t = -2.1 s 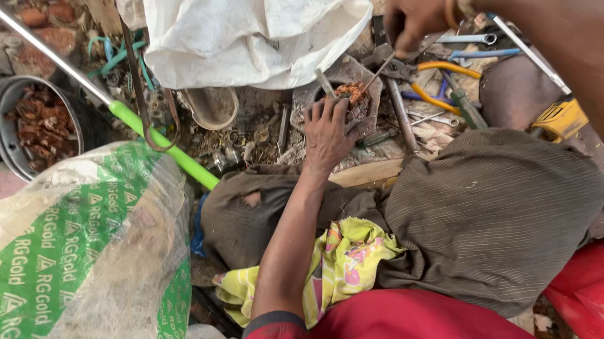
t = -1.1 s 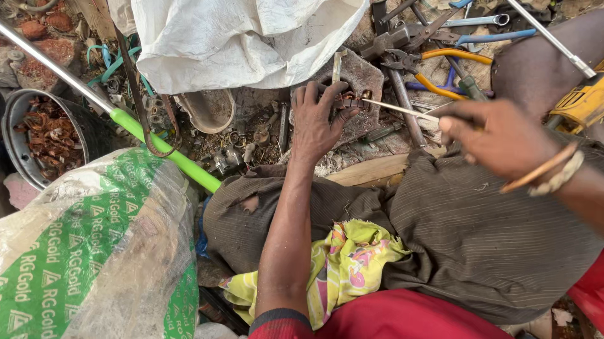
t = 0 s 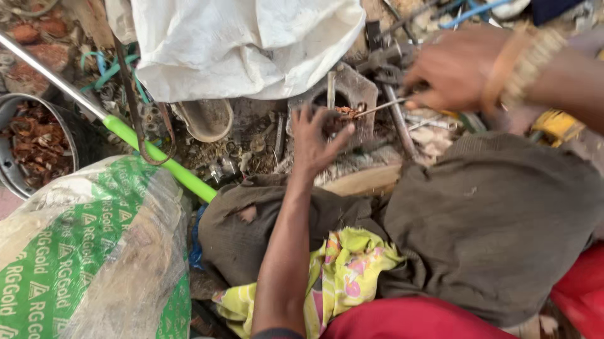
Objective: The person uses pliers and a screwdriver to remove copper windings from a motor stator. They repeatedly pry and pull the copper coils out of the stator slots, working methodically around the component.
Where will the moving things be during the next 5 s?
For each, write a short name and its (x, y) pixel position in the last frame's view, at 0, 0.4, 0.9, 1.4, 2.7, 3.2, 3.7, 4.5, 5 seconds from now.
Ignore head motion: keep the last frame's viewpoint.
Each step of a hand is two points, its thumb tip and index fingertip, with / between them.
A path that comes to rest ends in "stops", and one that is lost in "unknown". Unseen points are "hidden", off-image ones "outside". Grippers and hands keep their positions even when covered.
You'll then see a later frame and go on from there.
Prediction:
screwdriver with orange handle: (401, 100) (417, 134) (414, 116) (361, 173) (411, 156) (406, 139) (382, 174) (404, 110) (421, 159)
left hand: (354, 124)/(335, 110) (344, 122)/(331, 109) (348, 115)/(339, 108) (355, 120)/(342, 109) (335, 104)/(334, 104) (338, 98)/(333, 106) (344, 103)/(333, 104) (335, 102)/(330, 113) (336, 93)/(330, 103)
right hand: (411, 99)/(416, 82) (434, 145)/(437, 135) (419, 120)/(423, 115) (356, 180)/(372, 166) (425, 168)/(427, 159) (408, 150)/(410, 136) (381, 192)/(383, 172) (417, 117)/(419, 99) (437, 176)/(439, 162)

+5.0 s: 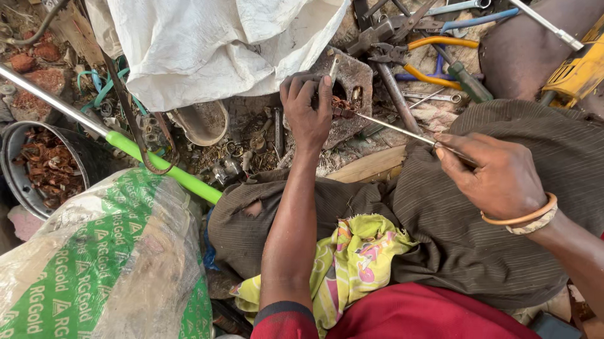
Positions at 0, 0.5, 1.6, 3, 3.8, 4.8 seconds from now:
screwdriver with orange handle: (425, 140) (410, 136) (375, 64) (417, 141) (375, 58) (399, 137)
motor stator with copper windings and shaft: (334, 105) (331, 106) (315, 98) (336, 103) (326, 99) (336, 100)
left hand: (328, 83)/(324, 94) (336, 89)/(328, 100) (328, 102)/(326, 111) (319, 79)/(324, 97) (329, 90)/(328, 100) (329, 81)/(329, 97)
right hand: (443, 156)/(444, 142) (416, 150)/(408, 138) (381, 74)/(386, 63) (428, 160)/(432, 148) (396, 81)/(405, 66) (403, 153)/(412, 137)

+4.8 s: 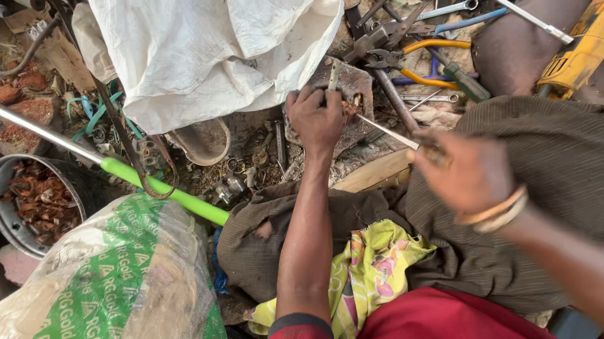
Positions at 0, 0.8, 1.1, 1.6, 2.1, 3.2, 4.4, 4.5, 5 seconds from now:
screwdriver with orange handle: (411, 144) (434, 143) (421, 151) (417, 150) (371, 178) (420, 108) (426, 149) (423, 152) (415, 158)
left hand: (331, 90)/(332, 106) (310, 88)/(315, 105) (311, 83)/(321, 101) (322, 86)/(325, 98) (330, 88)/(331, 107) (335, 99)/(333, 110) (333, 84)/(331, 102) stops
right hand: (417, 161)/(424, 143) (448, 159)/(453, 145) (434, 168)/(435, 152) (424, 158)/(429, 148) (372, 188)/(384, 170) (430, 114)/(421, 96) (439, 161)/(444, 145) (437, 166)/(443, 151) (418, 173)/(421, 155)

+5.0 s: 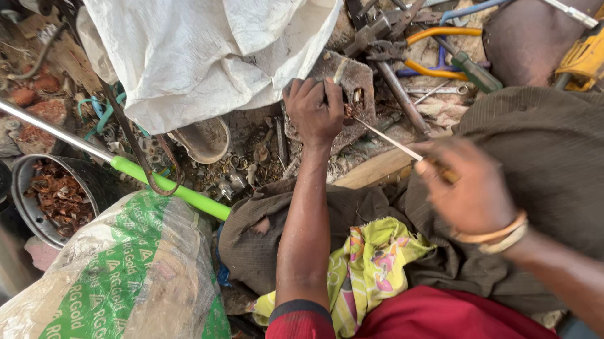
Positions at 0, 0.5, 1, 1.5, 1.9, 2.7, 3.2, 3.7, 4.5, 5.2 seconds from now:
screwdriver with orange handle: (413, 155) (384, 147) (352, 41) (408, 126) (379, 86) (374, 175) (411, 158) (410, 143) (348, 165) (391, 76)
motor stator with copper windings and shaft: (342, 110) (331, 103) (325, 99) (332, 114) (319, 106) (331, 108) (331, 109) (328, 110) (333, 94) (330, 99)
left hand: (331, 80)/(329, 102) (329, 85)/(329, 94) (333, 82)/(333, 99) (329, 98)/(328, 113) (323, 98)/(324, 113) (317, 87)/(323, 102) (306, 87)/(311, 100) (306, 89)/(311, 108) (333, 83)/(328, 83) (333, 94)/(328, 104)
right hand: (416, 170)/(419, 152) (389, 165)/(387, 137) (358, 31)/(372, 27) (400, 131)/(411, 120) (381, 90)/(382, 77) (372, 190)/(381, 175) (423, 174)/(419, 157) (419, 161)/(419, 149) (342, 174)/(356, 157) (389, 81)/(405, 69)

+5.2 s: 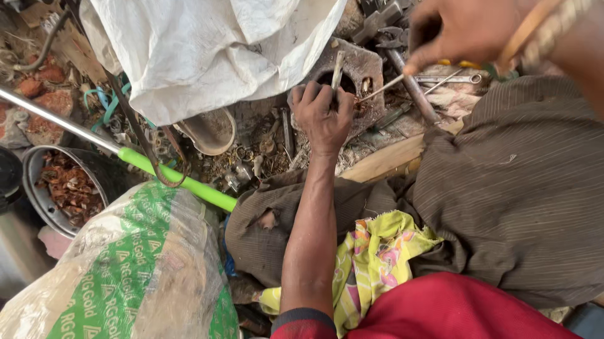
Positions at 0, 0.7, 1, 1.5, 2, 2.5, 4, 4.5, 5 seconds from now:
screwdriver with orange handle: (400, 78) (429, 135) (431, 132) (425, 124) (408, 154) (393, 84) (375, 178) (420, 141) (396, 80)
left hand: (340, 96)/(334, 107) (332, 92)/(330, 101) (331, 90)/(330, 103) (336, 88)/(336, 104) (341, 87)/(334, 91) (337, 102)/(339, 115) (333, 82)/(339, 104) (334, 95)/(338, 110) (331, 97)/(337, 110)
right hand: (398, 83)/(414, 71) (444, 147)/(451, 133) (447, 149)/(455, 133) (436, 135)/(440, 128) (404, 173)/(409, 158) (405, 91)/(399, 83) (374, 190)/(381, 171) (432, 155)/(427, 138) (403, 79)/(404, 64)

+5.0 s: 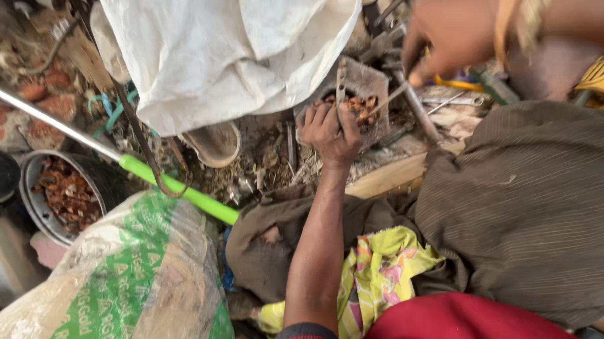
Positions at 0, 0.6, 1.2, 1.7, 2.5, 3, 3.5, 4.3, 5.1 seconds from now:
screwdriver with orange handle: (406, 85) (368, 175) (428, 171) (442, 149) (425, 183) (417, 83) (408, 159) (429, 173) (429, 158)
motor stator with copper windings and shaft: (345, 110) (346, 111) (349, 116) (362, 113) (360, 122) (354, 104) (350, 102) (351, 115) (343, 104)
left hand: (340, 100)/(345, 114) (331, 91)/(340, 103) (333, 93)/(327, 112) (375, 116)/(363, 113) (363, 110)/(360, 123) (356, 94)/(356, 110) (351, 79)/(351, 104) (327, 88)/(331, 109) (348, 85)/(347, 100)
right hand: (413, 84)/(413, 69) (372, 181)/(389, 158) (436, 192)/(435, 173) (449, 165)/(455, 146) (437, 206)/(437, 191) (422, 84)/(422, 76) (410, 175)/(409, 163) (435, 193)/(433, 169) (420, 173)/(430, 161)

